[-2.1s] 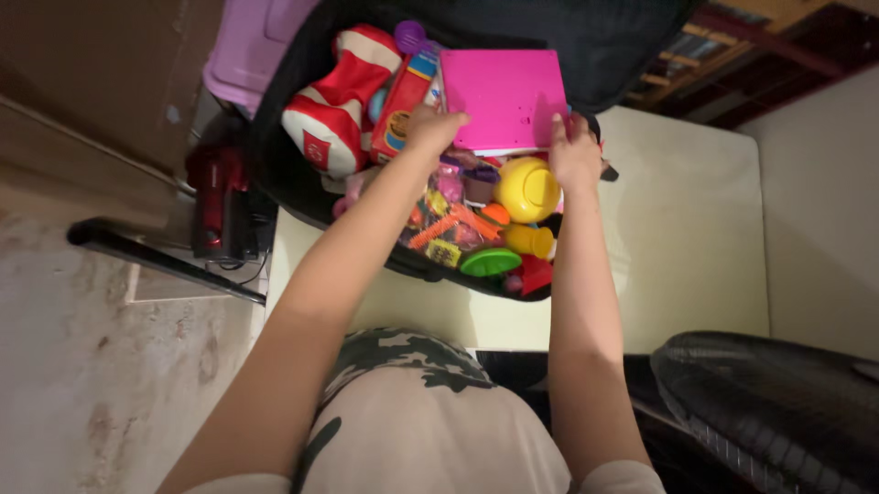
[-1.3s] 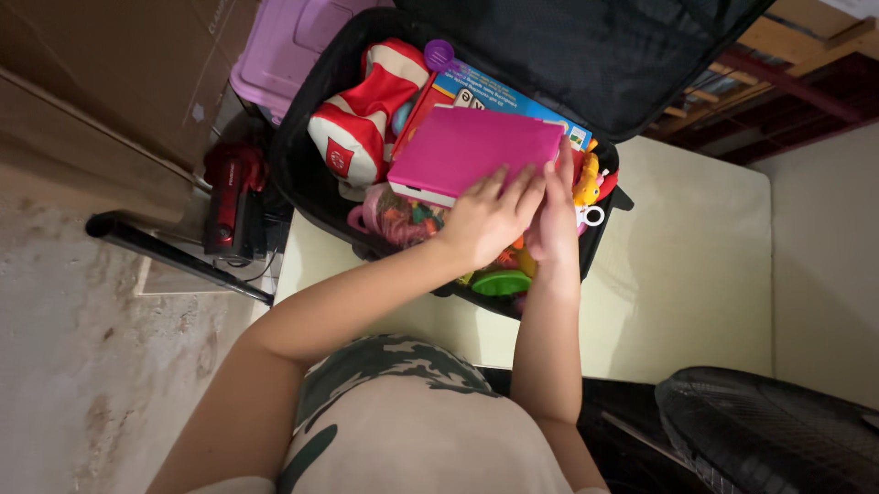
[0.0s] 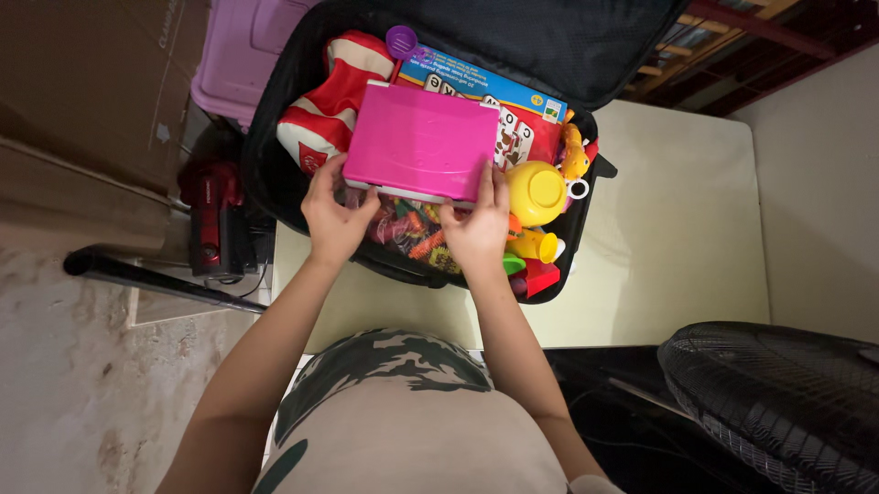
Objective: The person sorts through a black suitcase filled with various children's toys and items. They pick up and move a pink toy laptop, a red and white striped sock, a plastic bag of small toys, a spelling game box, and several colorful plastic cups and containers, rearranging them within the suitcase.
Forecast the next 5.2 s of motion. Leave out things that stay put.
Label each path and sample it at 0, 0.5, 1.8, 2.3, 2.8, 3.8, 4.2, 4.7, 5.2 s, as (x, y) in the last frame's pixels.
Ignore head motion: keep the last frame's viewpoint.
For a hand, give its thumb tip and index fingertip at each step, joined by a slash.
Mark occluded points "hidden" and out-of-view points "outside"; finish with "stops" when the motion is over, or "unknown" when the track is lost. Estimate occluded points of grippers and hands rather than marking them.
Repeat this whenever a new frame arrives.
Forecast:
pink toy laptop: (422, 143) (426, 135) (409, 88) (419, 69) (408, 53) (407, 53) (414, 48) (435, 32) (410, 41)
left hand: (373, 189)/(344, 155) (374, 191)/(343, 158) (362, 53)/(348, 6) unknown
right hand: (448, 200)/(490, 161) (451, 200)/(485, 159) (481, 155)/(499, 103) (467, 158)/(479, 129) (467, 157)/(480, 127) (465, 162)/(460, 134) (465, 163)/(455, 137) (467, 159)/(456, 130) (468, 159)/(487, 118)

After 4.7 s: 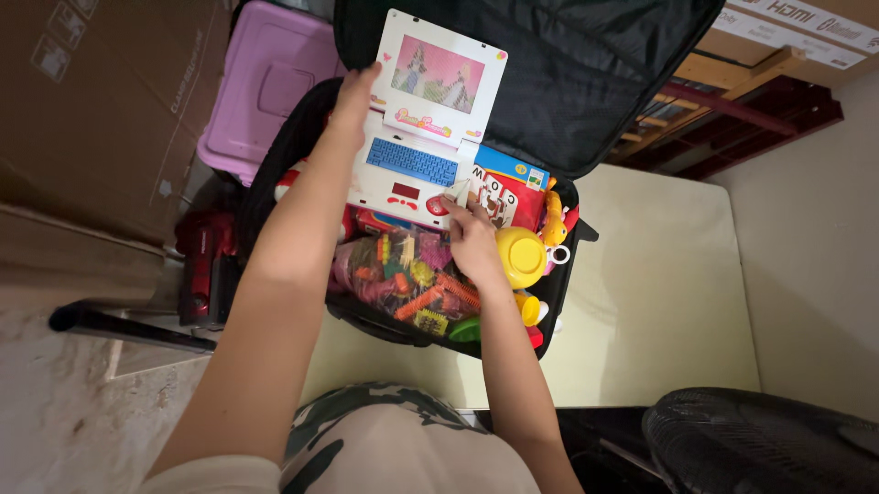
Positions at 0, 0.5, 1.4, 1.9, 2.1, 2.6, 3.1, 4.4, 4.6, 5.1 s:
pink toy laptop: (423, 128) (403, 135) (398, 182) (474, 181) (638, 212) (636, 333) (630, 339) stops
yellow plastic bowl: (521, 257) (521, 257) (521, 257) (521, 257) (521, 257) (521, 257) (521, 257) (629, 284) (623, 293) (565, 301)
left hand: (378, 66)/(373, 66) (302, 55)/(350, 66) (355, 170)/(339, 142) (364, 173)/(357, 145) (381, 219)/(371, 191) (381, 250)/(376, 230) (377, 249)/(372, 230) (363, 246)/(358, 226) (359, 246)/(353, 227) (367, 244)/(359, 223)
right hand: (454, 222)/(444, 197) (455, 222)/(472, 186) (464, 189)/(470, 181) (549, 214)/(545, 202) (659, 276)/(644, 257) (623, 360)/(624, 362) (551, 327)/(559, 316) (674, 305)/(633, 262) (644, 306)/(636, 286) (558, 300)/(577, 281)

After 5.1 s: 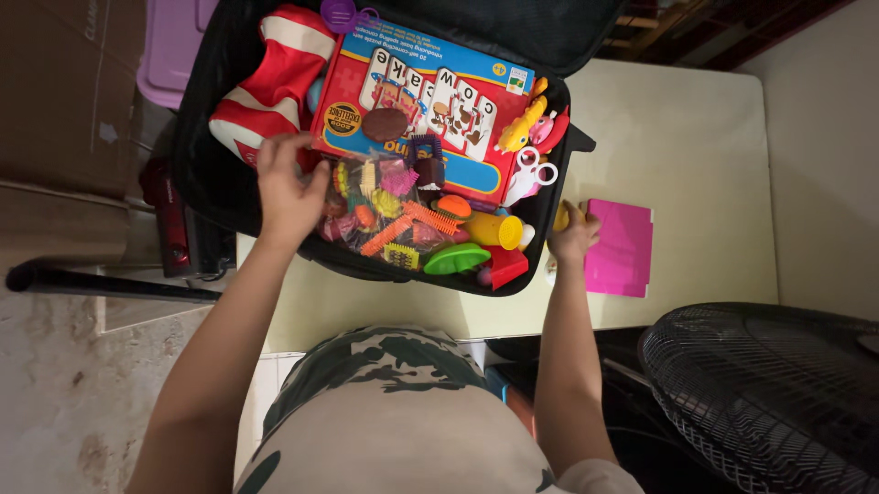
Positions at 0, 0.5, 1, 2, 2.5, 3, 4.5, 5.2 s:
yellow-orange animal toy: (522, 125) (529, 128) (609, 184) (566, 178) stops
clear plastic bag of small toys: (389, 207) (404, 214) (399, 212) (402, 220) (400, 217) (407, 218) (411, 209) (371, 194)
left hand: (325, 164)/(311, 140) (435, 199)/(427, 132) (421, 201)/(415, 145) (381, 237)/(380, 221) (391, 236)/(389, 229) (378, 243)/(366, 231) (366, 150)/(364, 145) (259, 119)/(261, 124)
right hand: (554, 219)/(574, 197) (511, 151)/(518, 127) (596, 203)/(600, 195) (424, 215)/(413, 182) (406, 272)/(403, 213) (443, 210)/(431, 187) (471, 186)/(455, 157) (480, 209)/(471, 185)

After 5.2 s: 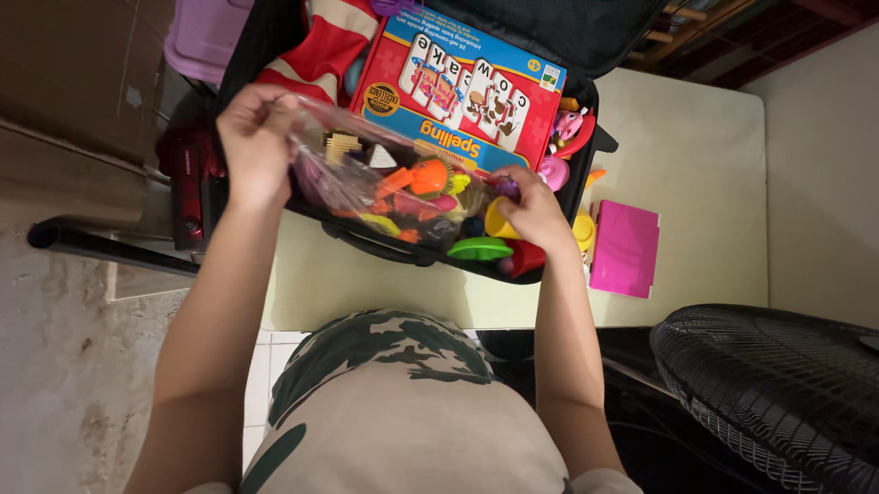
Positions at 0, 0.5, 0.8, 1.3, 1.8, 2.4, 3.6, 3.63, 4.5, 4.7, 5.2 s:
clear plastic bag of small toys: (391, 181) (365, 171) (367, 165) (380, 141) (398, 130) (231, 251) (383, 289) stops
red and blue spelling game box: (460, 93) (460, 93) (460, 93) (460, 93) (460, 93) (460, 93) (464, 110) (464, 109) (499, 61) (498, 63) (498, 54)
left hand: (292, 95)/(292, 101) (245, 88)/(247, 93) (267, 96)/(258, 83) (309, 92)/(313, 80) (369, 93)/(354, 98) (186, 278)/(179, 280) (391, 120)/(369, 111) (386, 119)/(369, 111) (387, 75)/(364, 14) (386, 78)/(363, 23) (391, 164)/(391, 132)
right hand: (501, 203)/(493, 178) (444, 199)/(451, 157) (450, 172)/(445, 155) (465, 129)/(465, 126) (453, 120)/(459, 96) (447, 213)/(443, 197) (537, 172)/(545, 156) (539, 172)/(546, 155) (538, 123)/(608, 51) (540, 124)/(602, 52) (558, 79)/(616, 6)

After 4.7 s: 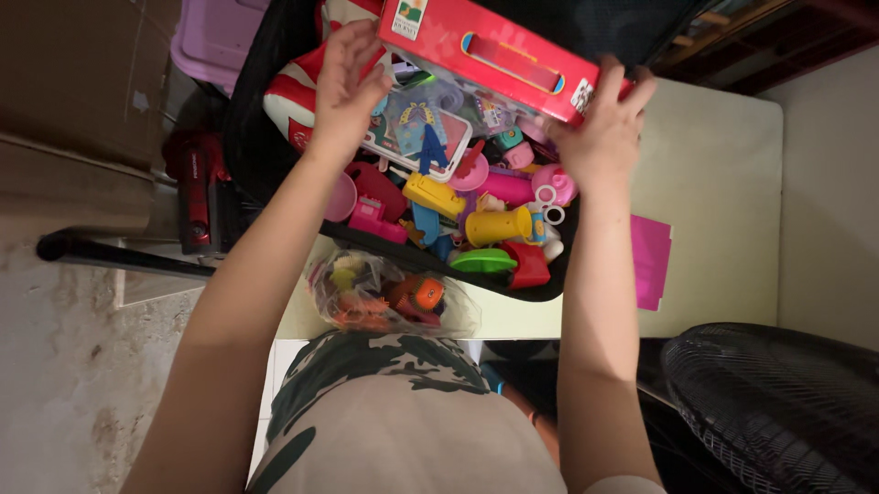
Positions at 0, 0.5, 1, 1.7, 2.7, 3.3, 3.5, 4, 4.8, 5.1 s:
red and blue spelling game box: (501, 66) (501, 56) (508, 55) (505, 59) (503, 56) (500, 50) stops
red and white striped fabric bag: (298, 89) (298, 89) (298, 89) (298, 89) (324, 58) (257, 45) (285, 60) (284, 61) (293, 75) (309, 92)
dark blue plastic toy piece: (431, 148) (431, 148) (431, 148) (429, 140) (400, 216) stops
left hand: (389, 82)/(366, 26) (394, 167)/(394, 135) (397, 179)/(404, 141) (412, 172)/(431, 140) (326, 123)/(315, 68) outside outside (219, 13)/(234, 15) (336, 126)/(329, 81) (288, 111)/(283, 82)
right hand: (544, 126)/(608, 54) (563, 81)/(621, 7) (566, 76)/(622, 0) (564, 74)/(619, 1) (562, 74)/outside (558, 70)/outside (554, 71)/(611, 1) stops

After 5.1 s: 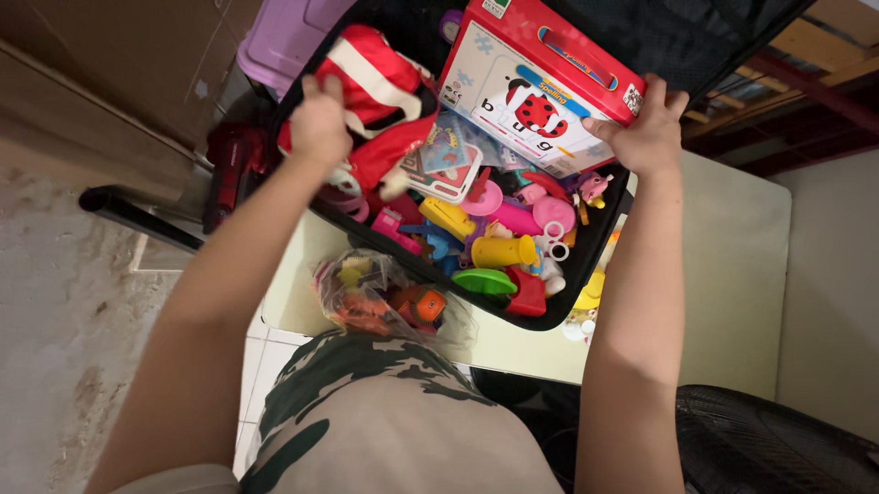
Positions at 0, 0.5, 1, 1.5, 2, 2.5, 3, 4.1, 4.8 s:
red and blue spelling game box: (538, 96) (534, 96) (557, 101) stops
red and white striped fabric bag: (363, 110) (312, 93) (383, 166) (541, 237) (719, 258) (770, 306) (714, 307) stops
blue toy donut: (370, 150) (370, 150) (370, 150) (370, 150) (370, 150) (370, 150) hidden (348, 151) (341, 135)
white illustrated flat case: (442, 166) (442, 166) (442, 166) (442, 166) (442, 166) (442, 166) (442, 166) (442, 166) (415, 156)
left hand: (334, 121)/(335, 95) (216, 33)/(233, 30) (315, 124)/(352, 96) (449, 225)/(455, 177) (412, 209)/(407, 169) (336, 195)/(326, 166) (357, 184)/(362, 137) (341, 173)/(341, 170) (441, 208)/(461, 199)
right hand: (587, 129)/(650, 76) (578, 131)/(640, 78) (472, 201)/(490, 150) (563, 224)/(567, 194) (694, 283)/(685, 249) (788, 312)/(786, 291) (677, 238)/(697, 220) (497, 305)/(481, 278) (516, 298)/(515, 275)

